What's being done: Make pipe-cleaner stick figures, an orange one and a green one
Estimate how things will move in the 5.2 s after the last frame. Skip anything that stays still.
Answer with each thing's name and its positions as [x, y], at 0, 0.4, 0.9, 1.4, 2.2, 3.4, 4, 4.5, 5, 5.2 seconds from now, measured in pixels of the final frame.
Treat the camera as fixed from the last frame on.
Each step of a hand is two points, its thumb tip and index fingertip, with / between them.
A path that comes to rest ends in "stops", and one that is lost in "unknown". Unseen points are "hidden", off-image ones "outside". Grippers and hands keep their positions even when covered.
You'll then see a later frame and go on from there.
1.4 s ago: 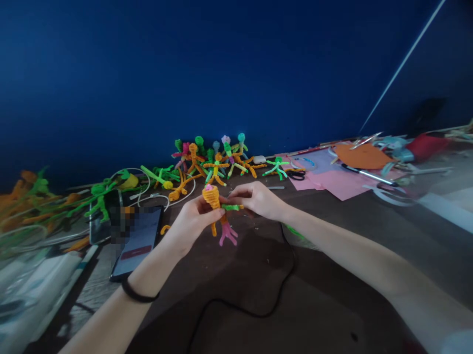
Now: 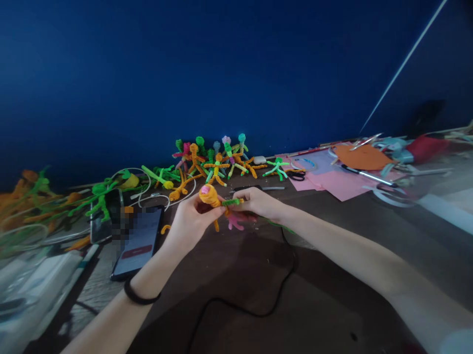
orange pipe-cleaner figure with pink legs: [220, 207] [209, 208] [222, 217] [223, 215] [224, 221] [218, 223] [218, 219] [213, 222] [217, 232] [219, 234]
green pipe cleaner: [253, 209] [240, 208] [232, 205] [237, 206] [237, 207] [236, 207] [233, 205] [238, 212] [232, 215] [236, 219]
left hand: [225, 207]/[223, 202] [214, 202]/[211, 203] [225, 218]/[224, 216] [226, 214]/[224, 209] [224, 218]/[230, 209] [222, 221]/[226, 215] [221, 213]/[222, 209] [216, 219]/[219, 217] [219, 227]/[226, 225] [223, 230]/[231, 224]
right hand: [226, 208]/[238, 213] [225, 216]/[230, 222] [230, 204]/[230, 204] [230, 200]/[238, 206] [230, 201]/[238, 207] [231, 211]/[233, 213] [226, 213]/[230, 223] [233, 220]/[233, 223] [230, 215]/[233, 212] [229, 217]/[235, 220]

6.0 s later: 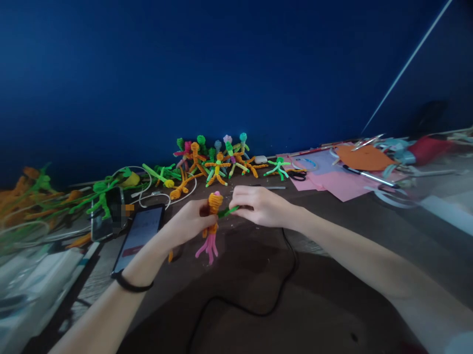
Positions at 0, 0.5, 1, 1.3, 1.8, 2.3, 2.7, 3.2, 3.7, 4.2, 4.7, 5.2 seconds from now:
orange pipe-cleaner figure with pink legs: [213, 222] [217, 232] [213, 216] [214, 225] [215, 221] [215, 213] [218, 221] [215, 221] [200, 208] [194, 204] stops
green pipe cleaner: [236, 208] [252, 217] [236, 217] [246, 205] [250, 217] [235, 206] [233, 207] [232, 212] [226, 204] [230, 202] stops
left hand: [217, 218]/[218, 218] [224, 228]/[231, 224] [217, 211]/[218, 210] [218, 223]/[221, 221] [219, 215]/[221, 211] [218, 208]/[219, 204] [225, 208]/[228, 206] [230, 213]/[227, 209] [213, 196]/[209, 195] [207, 194]/[202, 192] stops
right hand: [235, 213]/[230, 215] [234, 215]/[235, 224] [232, 230]/[247, 231] [233, 213]/[236, 215] [230, 208]/[242, 223] [232, 215]/[239, 224] [228, 218]/[236, 230] [230, 220]/[234, 234] [232, 209]/[233, 222] [246, 208]/[249, 220] [295, 174]/[292, 172] unknown

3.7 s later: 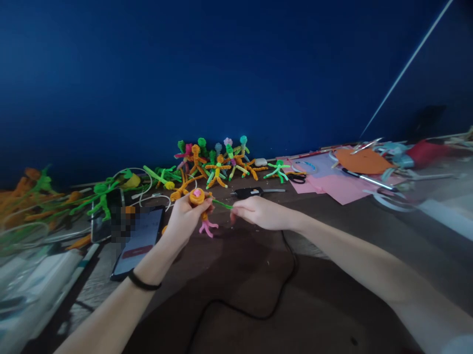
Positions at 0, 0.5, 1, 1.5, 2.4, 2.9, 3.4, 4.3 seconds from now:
orange pipe-cleaner figure with pink legs: [202, 209] [196, 206] [196, 205] [197, 207] [196, 205] [195, 198] [202, 203] [205, 206]
green pipe cleaner: [227, 206] [231, 204] [232, 203] [231, 202] [225, 193] [228, 184] [244, 191] [254, 204]
black-handled scissors: [293, 177] [293, 177] [292, 174] [285, 172] [267, 168] [233, 207] [224, 207] [228, 210]
left hand: [215, 199]/[210, 197] [209, 196]/[203, 194] [208, 195]/[200, 192] [207, 196]/[200, 193] [205, 195]/[198, 191] [202, 191]/[194, 189] [213, 200]/[206, 196] [218, 202]/[212, 198]
right hand: [233, 211]/[234, 224] [247, 211]/[249, 222] [296, 177]/[292, 175] unknown

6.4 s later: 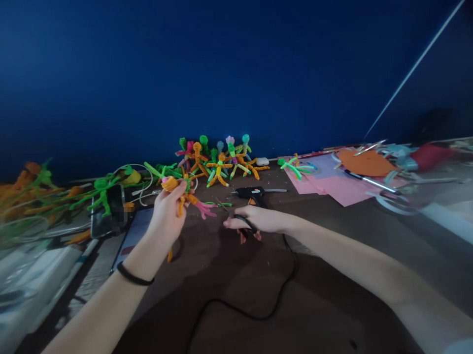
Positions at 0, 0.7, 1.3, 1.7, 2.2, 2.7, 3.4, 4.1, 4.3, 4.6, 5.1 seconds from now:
orange pipe-cleaner figure with pink legs: [186, 195] [191, 199] [214, 213] [215, 219] [214, 223] [216, 227] [215, 228] [216, 230] stops
black-handled scissors: [234, 216] [233, 232] [235, 239] stops
left hand: [188, 184]/[183, 182] [201, 188]/[200, 190] [232, 211]/[227, 211] [231, 209]/[227, 213] [231, 210]/[224, 218] stops
right hand: [226, 226]/[231, 230] [246, 249]/[237, 226] [233, 215]/[228, 211] [236, 214]/[231, 211] [236, 220]/[232, 215] [236, 219]/[235, 212] [236, 217]/[231, 211] [236, 218]/[230, 211] [235, 217]/[231, 211] [237, 216]/[231, 212] [240, 212]/[229, 212]

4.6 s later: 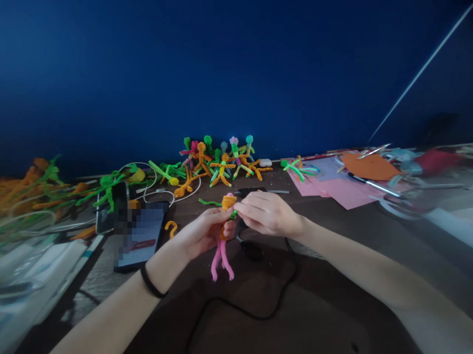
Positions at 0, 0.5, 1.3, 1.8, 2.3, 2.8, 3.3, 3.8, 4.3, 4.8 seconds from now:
orange pipe-cleaner figure with pink legs: [224, 231] [224, 229] [224, 229] [221, 225] [220, 222] [220, 212] [219, 213] [220, 214] [221, 209] [225, 205]
left hand: [237, 212]/[230, 220] [236, 213]/[230, 219] [236, 211]/[231, 215] [234, 209]/[230, 216] [233, 206]/[229, 215] [233, 204]/[227, 207] [234, 207]/[228, 209] [235, 208]/[229, 211] [231, 206]/[228, 199] [225, 205]/[228, 196]
right hand: [242, 215]/[236, 212] [244, 211]/[233, 212] [242, 213]/[236, 211] [238, 213]/[236, 210] [238, 215]/[236, 210] [238, 209]/[236, 212] [236, 214]/[239, 215] [238, 213]/[237, 216] [239, 203]/[239, 207] [239, 203]/[237, 204]

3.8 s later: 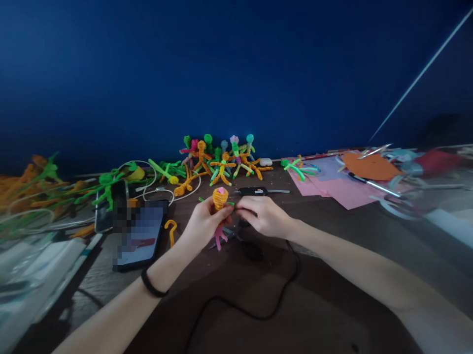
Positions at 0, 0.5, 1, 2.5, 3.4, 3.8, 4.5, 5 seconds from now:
orange pipe-cleaner figure with pink legs: [220, 213] [221, 208] [225, 204] [232, 217] [235, 221] [227, 221] [233, 229] [229, 221]
green pipe cleaner: [202, 200] [202, 200] [202, 200] [202, 200] [202, 200] [202, 200] [208, 200] [231, 188]
left hand: [235, 207]/[229, 210] [232, 205]/[229, 198] [225, 204]/[228, 195] [237, 212]/[232, 208] [240, 218]/[233, 213] [230, 219]/[232, 210] [238, 222]/[240, 221] [235, 213]/[236, 213]
right hand: [238, 212]/[237, 216] [240, 203]/[239, 206] [240, 202]/[237, 204] [241, 213]/[236, 219] [248, 221]/[260, 228] [244, 203]/[240, 208] [210, 204]/[210, 204] [231, 194]/[222, 190]

